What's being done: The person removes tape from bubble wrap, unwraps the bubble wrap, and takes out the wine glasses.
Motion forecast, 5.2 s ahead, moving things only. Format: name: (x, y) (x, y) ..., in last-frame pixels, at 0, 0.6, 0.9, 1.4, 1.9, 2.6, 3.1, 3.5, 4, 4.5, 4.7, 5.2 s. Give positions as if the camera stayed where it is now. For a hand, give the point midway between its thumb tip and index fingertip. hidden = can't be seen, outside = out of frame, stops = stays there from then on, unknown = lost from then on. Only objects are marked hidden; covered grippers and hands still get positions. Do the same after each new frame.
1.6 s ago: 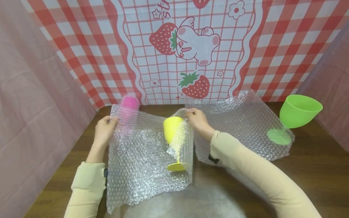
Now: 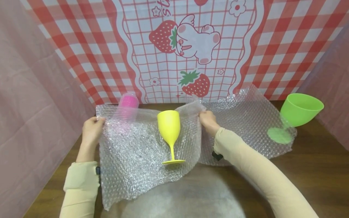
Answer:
yellow plastic wine glass: (170, 133) (172, 132) (173, 134) (173, 135) (173, 135) (173, 135) (172, 135) (173, 134) (180, 127) (198, 112) (209, 110) (240, 107)
clear bubble wrap sheet: (147, 150) (149, 149) (151, 150) (152, 152) (153, 152) (153, 152) (153, 152) (153, 152) (153, 148) (152, 143) (151, 141) (150, 139)
left hand: (107, 118) (107, 121) (110, 120) (113, 119) (119, 120) (125, 124) (128, 129) (128, 131) (123, 126) (120, 120) (119, 118) (115, 113)
right hand: (203, 115) (206, 118) (206, 119) (205, 115) (198, 104) (178, 127) (178, 135) (181, 135) (187, 133) (204, 123) (214, 122) (239, 119)

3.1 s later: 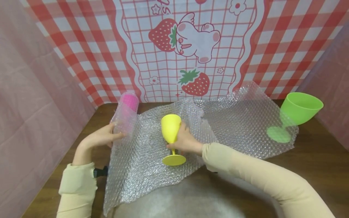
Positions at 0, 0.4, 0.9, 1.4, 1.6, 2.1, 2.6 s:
yellow plastic wine glass: (172, 134) (173, 134) (179, 126) (198, 111) (209, 109) (240, 107) (283, 107)
clear bubble wrap sheet: (153, 151) (153, 151) (153, 148) (152, 143) (151, 141) (150, 139) (153, 131)
left hand: (127, 128) (128, 130) (122, 125) (119, 119) (118, 117) (114, 112) (124, 93)
right hand: (178, 134) (180, 135) (187, 133) (204, 122) (214, 121) (239, 118) (274, 120)

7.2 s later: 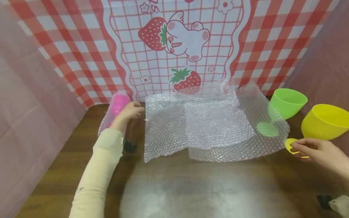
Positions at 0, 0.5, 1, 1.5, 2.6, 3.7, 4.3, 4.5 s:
pink plastic wine glass: (118, 109) (118, 109) (118, 109) (118, 109) (118, 114) (129, 110) (146, 108) (152, 109)
pinkish bubble wrap sheet: (113, 116) (113, 116) (113, 116) (113, 116) (116, 119) (128, 115) (144, 114) (149, 115)
left hand: (146, 107) (132, 103) (121, 103) (113, 107) (119, 122) (128, 117) (145, 119) (150, 119)
right hand: (294, 145) (275, 131) (253, 117) (225, 101) (188, 106) (175, 109) (168, 109) (171, 106)

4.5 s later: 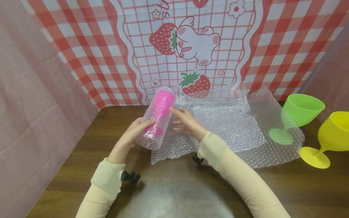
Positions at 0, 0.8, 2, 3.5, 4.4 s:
pink plastic wine glass: (160, 112) (176, 118) (197, 137) (200, 150) (200, 150)
pinkish bubble wrap sheet: (157, 119) (173, 126) (196, 148) (200, 162) (200, 162)
left hand: (159, 122) (176, 129) (187, 133) (193, 137) (194, 136)
right hand: (180, 109) (185, 113) (207, 132) (208, 147) (208, 146)

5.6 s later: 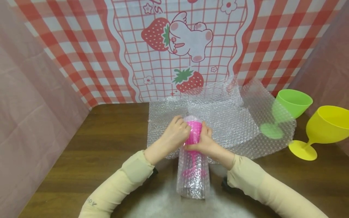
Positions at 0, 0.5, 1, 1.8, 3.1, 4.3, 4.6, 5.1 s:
left hand: (190, 130) (190, 130) (192, 132) (191, 127) (180, 115) (186, 118) stops
right hand: (198, 133) (199, 134) (199, 134) (200, 135) (200, 135) (202, 128) (202, 121) (205, 122)

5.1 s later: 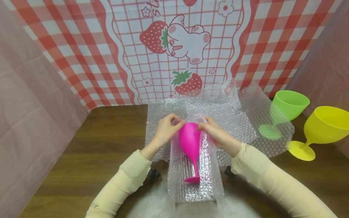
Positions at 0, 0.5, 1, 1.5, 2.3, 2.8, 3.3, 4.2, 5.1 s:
pinkish bubble wrap sheet: (194, 159) (194, 159) (193, 158) (194, 158) (195, 157) (194, 155) (196, 157) (202, 157) (202, 157)
left hand: (186, 122) (180, 119) (174, 118) (168, 118) (161, 119) (160, 121) (161, 124) (168, 129) (169, 129)
right hand: (203, 124) (203, 121) (206, 119) (210, 117) (219, 117) (219, 120) (219, 124) (226, 115) (206, 121)

